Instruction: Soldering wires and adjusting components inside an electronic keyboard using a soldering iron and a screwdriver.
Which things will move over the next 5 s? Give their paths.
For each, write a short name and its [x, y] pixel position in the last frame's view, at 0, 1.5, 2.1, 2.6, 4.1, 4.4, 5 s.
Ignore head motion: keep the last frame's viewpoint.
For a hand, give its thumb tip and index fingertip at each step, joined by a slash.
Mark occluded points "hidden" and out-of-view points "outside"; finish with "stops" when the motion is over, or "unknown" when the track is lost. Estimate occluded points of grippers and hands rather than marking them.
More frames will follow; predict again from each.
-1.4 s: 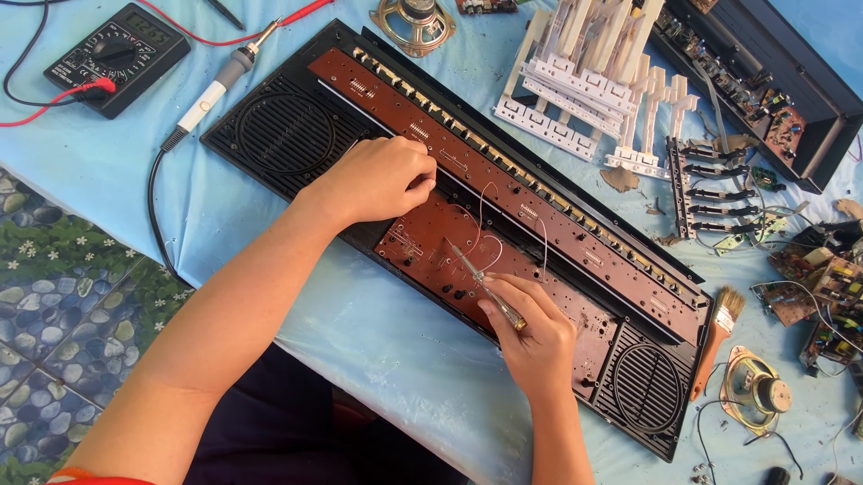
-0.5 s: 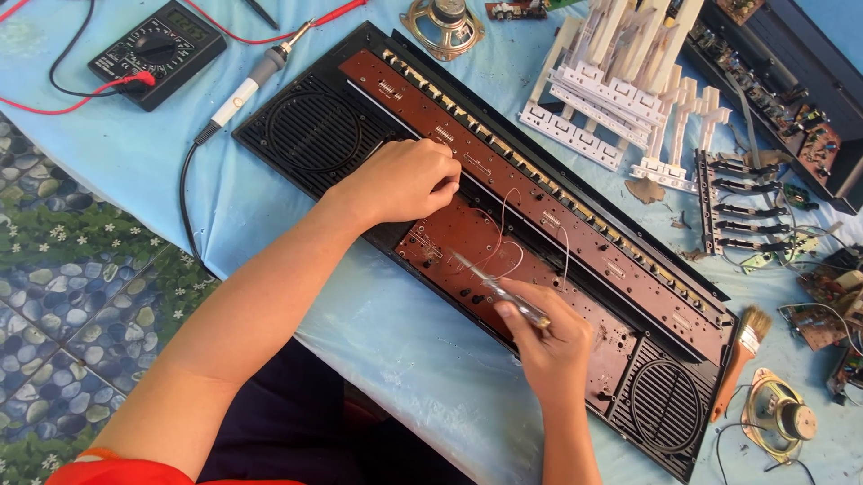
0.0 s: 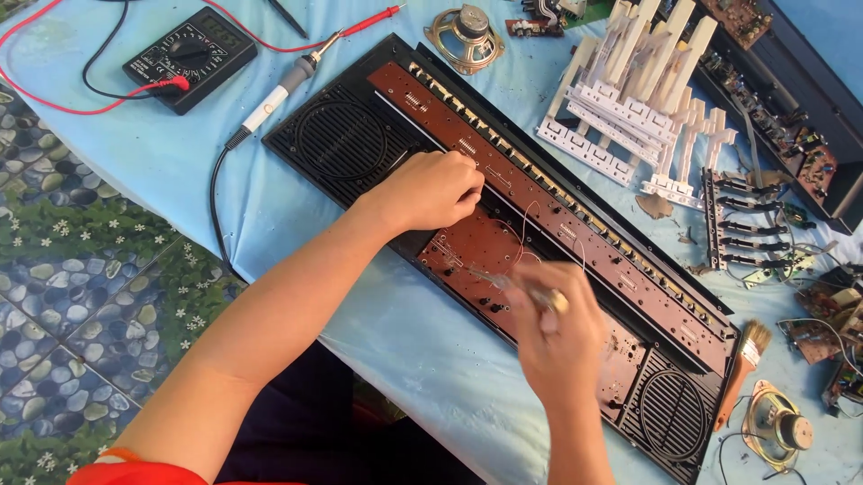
clear-handled tester screwdriver with brass cap: [514, 286] [472, 229] [487, 237] [483, 232] [497, 223] [492, 225] [485, 227]
left hand: [470, 193]/[460, 204] [460, 208]/[452, 211] [464, 220]/[464, 213] [461, 208]/[457, 209] [472, 198]/[463, 208] stops
right hand: [517, 288]/[523, 271] [464, 242]/[480, 222] [479, 251]/[482, 233] [461, 233]/[490, 233] [506, 217]/[505, 204] [501, 215]/[500, 206] [497, 225]/[488, 207]

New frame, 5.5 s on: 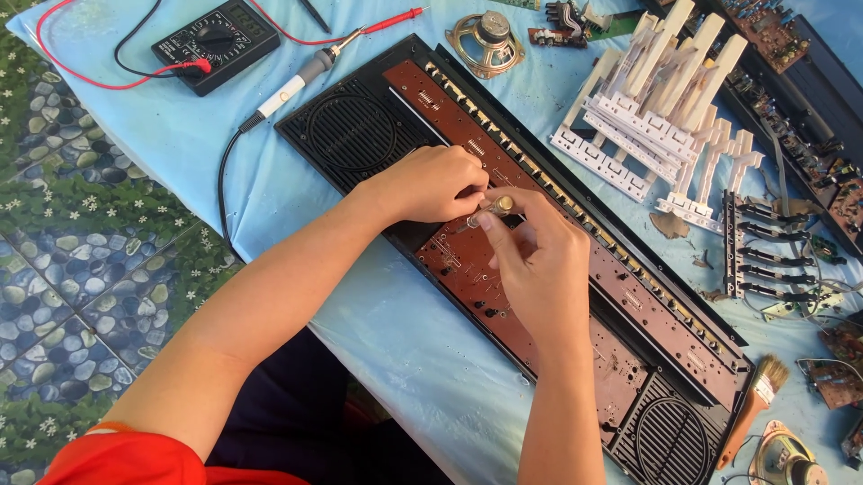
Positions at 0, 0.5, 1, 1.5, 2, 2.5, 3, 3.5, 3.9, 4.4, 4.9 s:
clear-handled tester screwdriver with brass cap: [481, 216] [505, 215] [504, 219] [528, 229] [521, 225] [501, 207] [503, 205] [494, 203] [501, 208] [483, 209] [489, 227]
right hand: [492, 214]/[491, 198] [512, 206]/[516, 196] [510, 214]/[511, 198] [533, 223]/[534, 207] [528, 221]/[529, 206] [511, 204]/[516, 193] [494, 209]/[506, 203] [482, 211]/[485, 203] [492, 216]/[495, 201] [483, 223]/[490, 210] [486, 221]/[498, 213]

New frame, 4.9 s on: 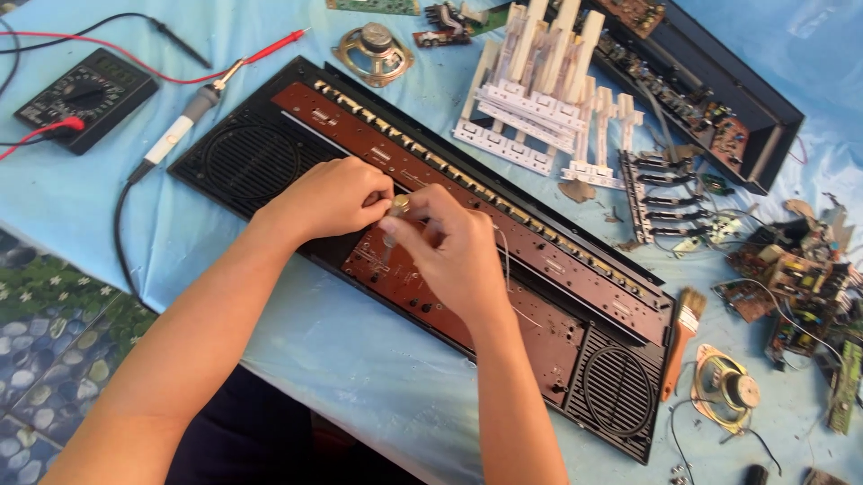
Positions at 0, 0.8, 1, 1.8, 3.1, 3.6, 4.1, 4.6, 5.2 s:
clear-handled tester screwdriver with brass cap: [392, 229] [429, 223] [433, 226] [439, 229] [441, 242] [427, 245] [428, 243] [429, 239] [432, 206]
right hand: [388, 224]/[398, 214] [426, 210]/[440, 206] [427, 214]/[441, 210] [436, 222]/[448, 213] [440, 244]/[445, 233] [424, 249]/[428, 234] outside [423, 218]/[426, 207] [438, 194]/[443, 182]

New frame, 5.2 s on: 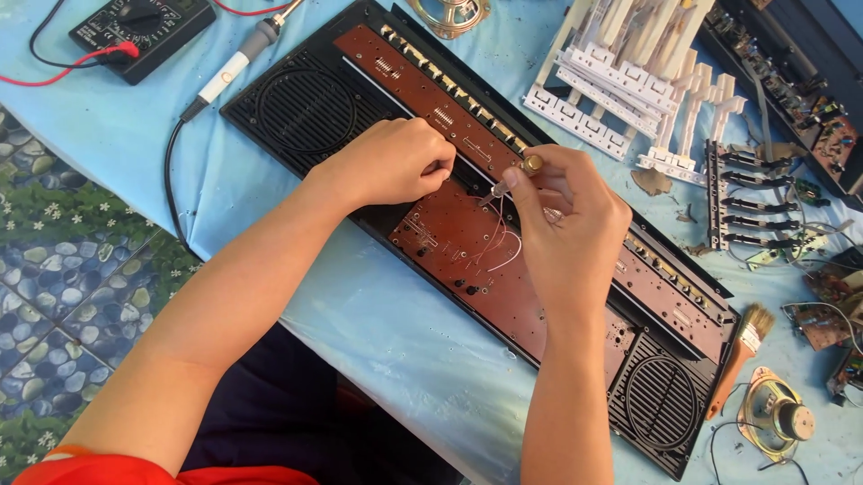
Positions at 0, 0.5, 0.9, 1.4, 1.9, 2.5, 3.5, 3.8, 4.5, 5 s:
clear-handled tester screwdriver with brass cap: [506, 185] [503, 189] [506, 186] [505, 196] [506, 206] [504, 212] [496, 209] [501, 211] [493, 197] [522, 322]
left hand: [432, 168]/[426, 186] [429, 169]/[424, 187] [434, 167]/[428, 183] [433, 175]/[429, 187] [434, 168]/[427, 185] [444, 180]/[443, 192] [445, 186]/[441, 187] [443, 180]/[442, 180] [446, 179]/[431, 186] [442, 177]/[438, 176]
right hand: [514, 171]/[523, 158] [504, 187]/[512, 172] [516, 182]/[518, 170] [500, 198]/[510, 193] [501, 207]/[515, 202] [484, 216]/[501, 209] [498, 219]/[492, 200] [493, 216]/[495, 205] [503, 184]/[500, 168] [753, 202]/[688, 279]

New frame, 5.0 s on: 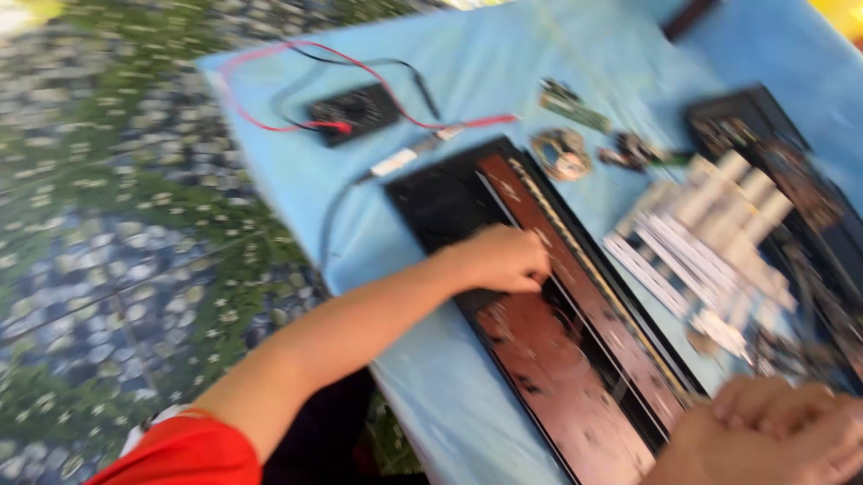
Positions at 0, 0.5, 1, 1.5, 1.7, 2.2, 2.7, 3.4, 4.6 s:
clear-handled tester screwdriver with brass cap: [635, 433] outside outside outside outside stops
left hand: [533, 283]/[528, 281] [536, 284]/[526, 286] [537, 289]/[527, 286] outside outside [399, 470]/[390, 465] [396, 477]/[387, 467] [395, 479]/[385, 467] [392, 479]/[393, 463]
right hand: [845, 397]/[775, 446] outside outside outside outside outside outside outside outside

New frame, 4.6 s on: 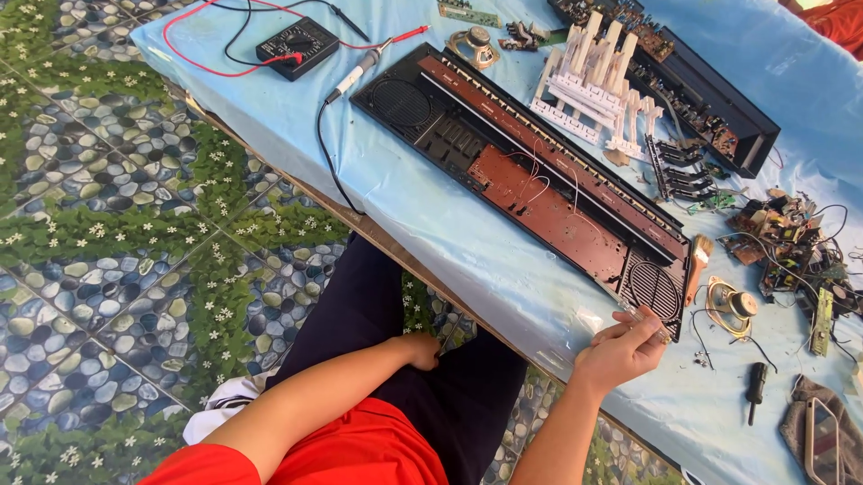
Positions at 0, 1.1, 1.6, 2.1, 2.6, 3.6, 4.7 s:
clear-handled tester screwdriver with brass cap: [639, 319] [628, 322] [638, 326] [649, 331] [663, 336] [669, 313] [587, 313]
left hand: [439, 360]/[432, 355] [433, 353]/[448, 342] unknown
right hand: [656, 323]/[643, 313] [627, 318]/[629, 310] unknown

